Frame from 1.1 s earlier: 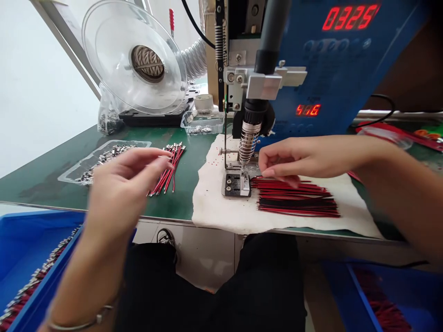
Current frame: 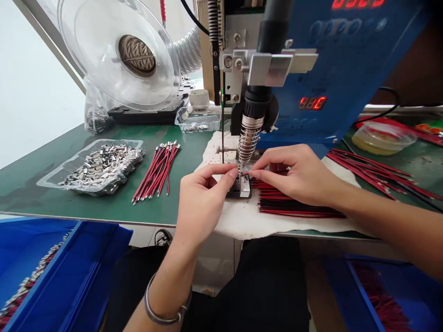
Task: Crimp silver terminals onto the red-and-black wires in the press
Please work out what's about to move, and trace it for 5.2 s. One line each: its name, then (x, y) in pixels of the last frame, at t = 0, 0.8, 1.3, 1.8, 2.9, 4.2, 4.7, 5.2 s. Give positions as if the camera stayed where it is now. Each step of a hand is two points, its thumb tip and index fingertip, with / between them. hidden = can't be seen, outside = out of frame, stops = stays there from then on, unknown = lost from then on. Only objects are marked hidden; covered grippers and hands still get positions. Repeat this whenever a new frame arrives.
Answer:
left hand: (240, 171)/(237, 171) (240, 170)/(238, 171) (240, 170)/(238, 171) (240, 170)/(237, 172) (239, 170)/(237, 171) (235, 163)/(234, 177) stops

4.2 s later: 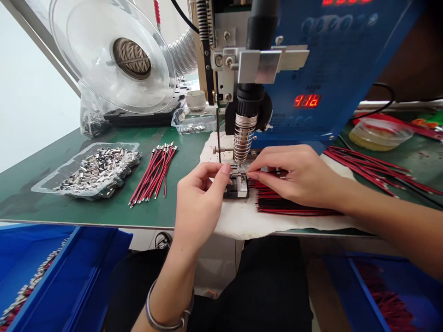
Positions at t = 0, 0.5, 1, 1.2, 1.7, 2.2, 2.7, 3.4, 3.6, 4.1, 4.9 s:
red-and-black wire: (271, 172) (272, 173) (271, 172) (271, 173) (272, 173) (272, 173) (273, 174) (274, 203) (238, 196) (152, 177) hidden
silver terminal: (237, 173) (238, 174) (237, 173) (237, 174) (237, 174) (237, 174) (238, 174) (244, 199) (200, 174) (162, 137) hidden
left hand: (232, 163)/(231, 177) (232, 162)/(230, 180) (231, 162)/(230, 179) (231, 162)/(229, 179) (230, 162)/(228, 184) (230, 162)/(226, 186) (229, 162)/(226, 186) (276, 210)/(274, 245) (249, 195)/(257, 216) (161, 162)/(148, 185) (157, 161)/(146, 177)
right hand: (251, 172)/(248, 179) (249, 173)/(246, 178) (250, 174)/(247, 178) (250, 173)/(247, 179) (251, 173)/(246, 182) (252, 173)/(248, 183) (252, 174)/(247, 183) (262, 201)/(267, 211) (263, 184)/(259, 191) (267, 175)/(262, 181) (269, 175)/(266, 182)

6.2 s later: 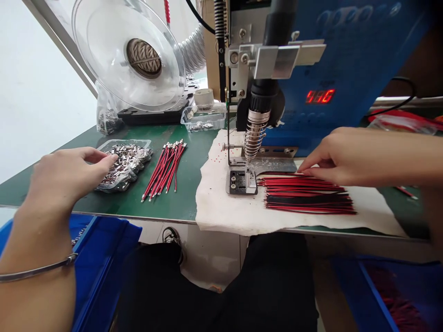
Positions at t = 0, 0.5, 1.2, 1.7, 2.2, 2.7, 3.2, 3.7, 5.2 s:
red-and-black wire: hidden hidden hidden hidden hidden hidden hidden (293, 170) (279, 168)
left hand: (112, 159)/(104, 162) (115, 158)/(106, 162) (117, 158)/(107, 163) (116, 158)/(107, 162) (115, 157)/(106, 162) (116, 157)/(106, 162) (117, 157)/(106, 163) (122, 161)/(112, 167) (115, 169)/(113, 170)

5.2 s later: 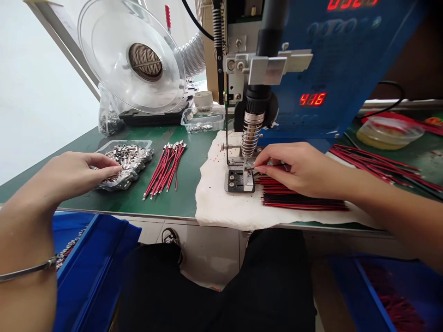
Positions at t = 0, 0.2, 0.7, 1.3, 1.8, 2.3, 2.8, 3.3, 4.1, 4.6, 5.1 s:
silver terminal: hidden (108, 150) (228, 160) (243, 165) stops
left hand: (118, 168)/(115, 170) (103, 154)/(104, 157) (218, 159)/(225, 162) (243, 161)/(238, 166) stops

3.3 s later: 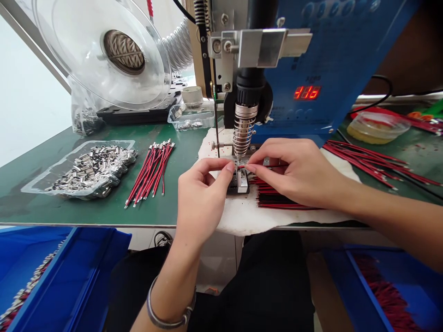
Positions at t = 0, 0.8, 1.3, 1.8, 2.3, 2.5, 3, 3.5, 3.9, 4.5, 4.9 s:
left hand: (236, 163)/(232, 168) (237, 164)/(232, 169) (235, 164)/(233, 169) (236, 163)/(233, 169) (237, 162)/(233, 170) (237, 163)/(233, 171) (233, 159)/(232, 172) (220, 150)/(228, 180) (225, 150)/(228, 182) (229, 152)/(228, 184) (229, 151)/(227, 183)

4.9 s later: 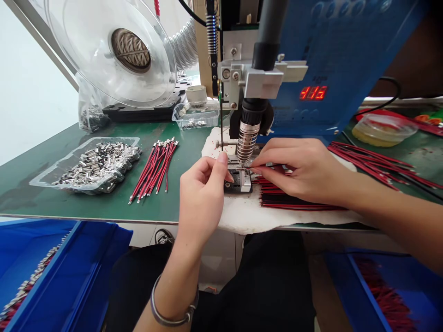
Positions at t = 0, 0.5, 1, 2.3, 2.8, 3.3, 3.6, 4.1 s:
red-and-black wire: (276, 166) (279, 166) (295, 198) hidden hidden hidden hidden hidden
silver terminal: (239, 168) (243, 166) (286, 180) hidden hidden hidden hidden hidden
red-and-black wire: hidden hidden hidden hidden (281, 169) (283, 164) (274, 164) (272, 165)
silver terminal: hidden hidden hidden hidden hidden hidden (164, 144) (235, 160)
left hand: (234, 149)/(230, 182) (212, 160)/(230, 189) (306, 215)/(303, 236) (124, 145)/(109, 159) unknown
right hand: (258, 167)/(251, 176) (259, 167)/(257, 176) (282, 202)/(294, 216) (272, 170)/(265, 177) (268, 169)/(267, 176) (259, 163)/(261, 165) (254, 166)/(252, 169) (253, 167)/(250, 172)

